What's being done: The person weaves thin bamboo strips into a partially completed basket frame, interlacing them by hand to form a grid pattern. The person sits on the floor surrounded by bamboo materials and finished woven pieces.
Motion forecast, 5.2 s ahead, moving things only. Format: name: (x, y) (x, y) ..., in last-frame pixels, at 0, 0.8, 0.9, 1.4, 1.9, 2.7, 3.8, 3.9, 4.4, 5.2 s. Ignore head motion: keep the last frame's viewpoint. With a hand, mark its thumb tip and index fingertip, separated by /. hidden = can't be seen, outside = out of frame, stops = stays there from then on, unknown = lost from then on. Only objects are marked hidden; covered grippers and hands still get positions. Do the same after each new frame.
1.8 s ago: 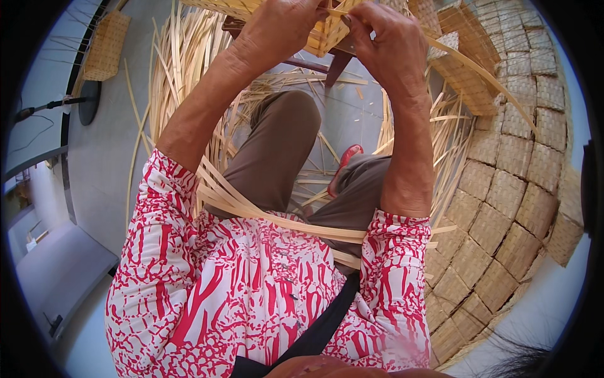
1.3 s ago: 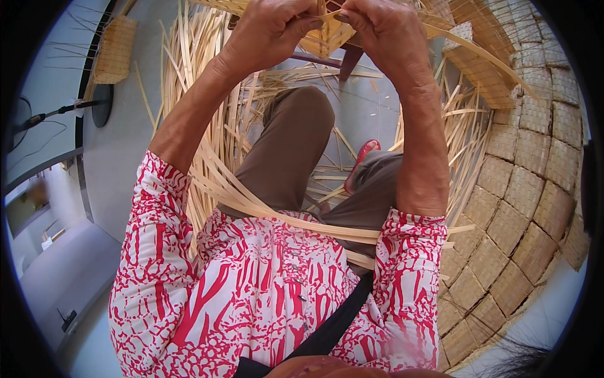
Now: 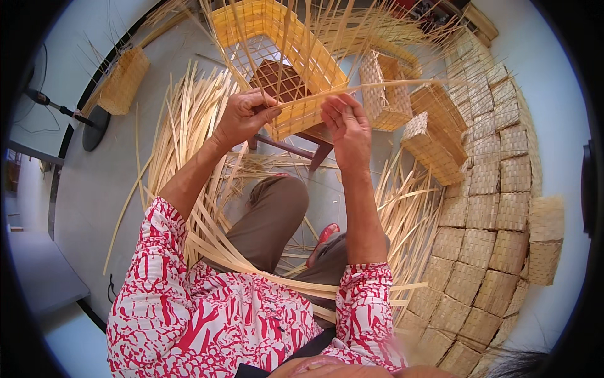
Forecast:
partly woven yellow bamboo basket: (278, 66) (277, 61) (279, 60) (282, 62) (282, 61) (276, 81) (310, 84) (311, 86) (313, 72) (300, 87)
long thin bamboo strip: (354, 89) (337, 124) (339, 126) (366, 114) (359, 108) (344, 90) (339, 114) (340, 116) (342, 112) (355, 126)
left hand: (279, 112)/(277, 110) (281, 120)/(285, 112) (285, 120)/(287, 112) (282, 123)/(284, 112) (284, 111)/(279, 111) (244, 109)/(241, 109) (259, 69)/(253, 56) (257, 72)/(256, 57) (304, 128)/(306, 109) (326, 104)/(321, 102)
right hand: (347, 105)/(341, 97) (313, 102)/(309, 108) (319, 96)/(315, 97) (356, 89)/(344, 83) (375, 91)/(360, 94) (345, 95)/(340, 92) (349, 122)/(349, 116) (351, 124)/(350, 118) (349, 118)/(347, 113) (334, 119)/(331, 112)

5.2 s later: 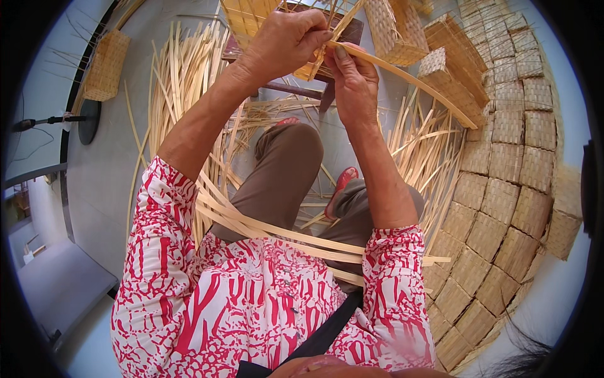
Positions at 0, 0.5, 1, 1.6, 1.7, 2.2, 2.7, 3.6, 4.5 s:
partly woven yellow bamboo basket: (293, 17) (288, 20) (286, 24) (287, 32) (285, 39) (292, 26) outside outside (308, 13)
long thin bamboo strip: (368, 57) (365, 53) (353, 53) (340, 60) (338, 64) (347, 52) (340, 30) (333, 36) (328, 33)
left hand: (328, 33)/(322, 32) (315, 38)/(313, 39) (303, 41)/(303, 37) (299, 62)/(302, 60) (297, 68)/(299, 66) (294, 78)/(288, 68) (278, 60)/(271, 60) (281, 66)/(277, 60) (278, 57)/(271, 54)
right hand: (340, 50)/(336, 43) (334, 47)/(329, 43) (304, 69)/(305, 71) (313, 60)/(331, 62) (310, 62)/(326, 57) (299, 62)/(323, 56) (353, 29)/(336, 22) (327, 31)/(321, 21) (343, 22)/(327, 30)

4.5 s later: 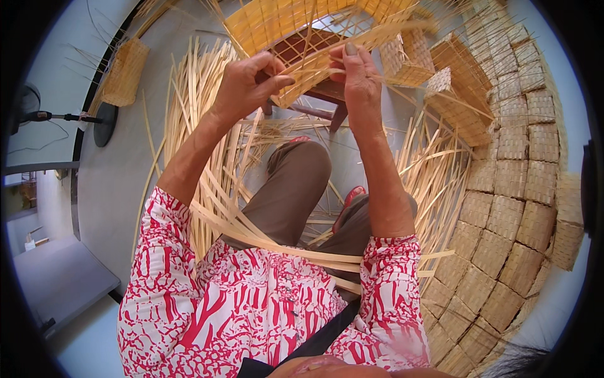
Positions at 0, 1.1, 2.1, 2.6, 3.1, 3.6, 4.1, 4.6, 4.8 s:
partly woven yellow bamboo basket: (316, 38) (303, 20) (307, 23) (298, 20) (299, 13) (306, 23) (296, 21) (299, 30) (293, 28)
long thin bamboo strip: (335, 57) (283, 35) (315, 55) (302, 47) (305, 47) (304, 46) (298, 40) (289, 41) (322, 34)
left hand: (289, 79)/(283, 76) (274, 56)/(267, 61) (208, 55)/(200, 42) (287, 48)/(286, 42) (298, 50)/(297, 45) (291, 47)/(288, 42) (292, 31)/(292, 30) (276, 48)/(280, 42) (311, 39)/(319, 27)
right hand: (348, 47)/(334, 55) (296, 26)/(300, 26) (345, 63)/(337, 61) (353, 53)/(352, 43) (314, 51)/(319, 11) (316, 34)/(313, 32) (335, 35)/(327, 34) (367, 56)/(363, 53) (364, 51)/(361, 42)

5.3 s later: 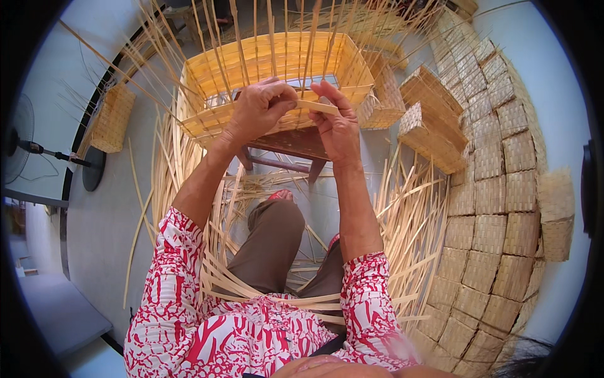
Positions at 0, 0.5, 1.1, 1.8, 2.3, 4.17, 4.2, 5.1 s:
partly woven yellow bamboo basket: (277, 87) (277, 86) (272, 90) (276, 104) (277, 101) (300, 106) stops
long flat bamboo strip: hidden hidden hidden hidden hidden (275, 247) (274, 247) (250, 216)
left hand: (292, 103)/(292, 98) (297, 98)/(296, 97) (297, 94)/(298, 94) (292, 103)/(294, 98) (295, 102)/(300, 98) (237, 221)/(237, 216) (237, 219)/(237, 215) (262, 232)/(246, 223)
right hand: (323, 101)/(322, 82) (321, 92)/(319, 93) (345, 92)/(354, 84) (334, 96)/(342, 105) (335, 90)/(337, 99) (322, 243)/(318, 240) (319, 249)/(317, 247) (393, 246)/(391, 245)

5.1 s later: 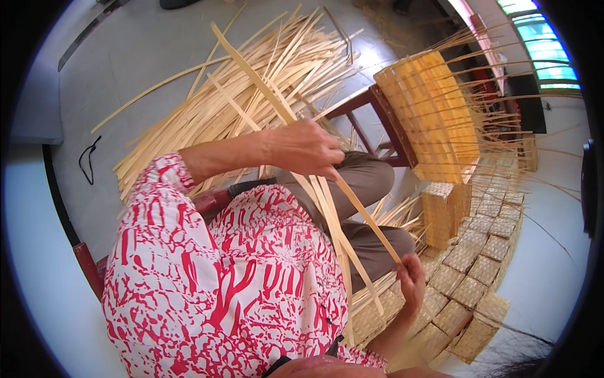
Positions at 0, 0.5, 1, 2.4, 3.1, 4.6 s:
partly woven yellow bamboo basket: (432, 115) (432, 115) (432, 115) (448, 127) (437, 117) (441, 101)
long flat bamboo strip: (316, 153) (355, 145) (373, 157) (434, 168) (443, 133) (478, 319)
left hand: (335, 180)/(323, 160) (383, 204)/(378, 188) (377, 160)/(371, 146) (497, 101)/(502, 95) (496, 153)/(509, 126) (459, 145)/(463, 149)
right hand: (399, 266)/(399, 265) (404, 266)/(404, 264) (405, 251)/(402, 252) (439, 177)/(436, 177) (438, 139)/(438, 138) (485, 321)/(488, 313)

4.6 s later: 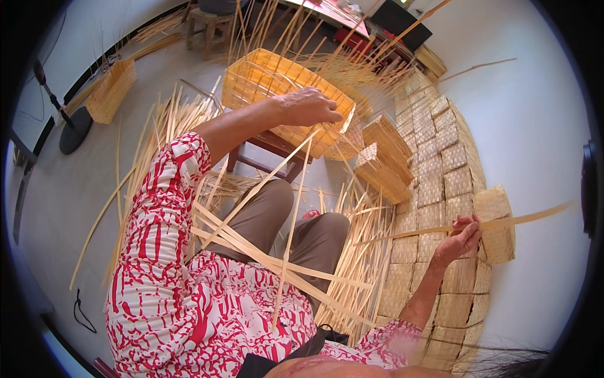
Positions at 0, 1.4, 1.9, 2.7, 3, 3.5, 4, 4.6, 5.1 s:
long flat bamboo strip: (467, 227) (366, 141) (343, 126) (334, 123) (330, 124) (334, 128) (336, 133) (326, 134) (303, 135)
left hand: (326, 118)/(333, 118) outside (261, 97)/(273, 74) (264, 97)/(278, 77) (264, 98)/(275, 83) (257, 99)/(268, 83) (322, 130)/(328, 120) (312, 129)/(308, 128) (295, 130)/(294, 127)
right hand: (476, 223)/(473, 214) (375, 151)/(372, 152) (363, 155)/(369, 144) (369, 145)/(363, 141) (368, 146)/(362, 143) (359, 147)/(357, 143) (337, 137)/(334, 132) (325, 134)/(321, 129) (304, 136)/(313, 134)

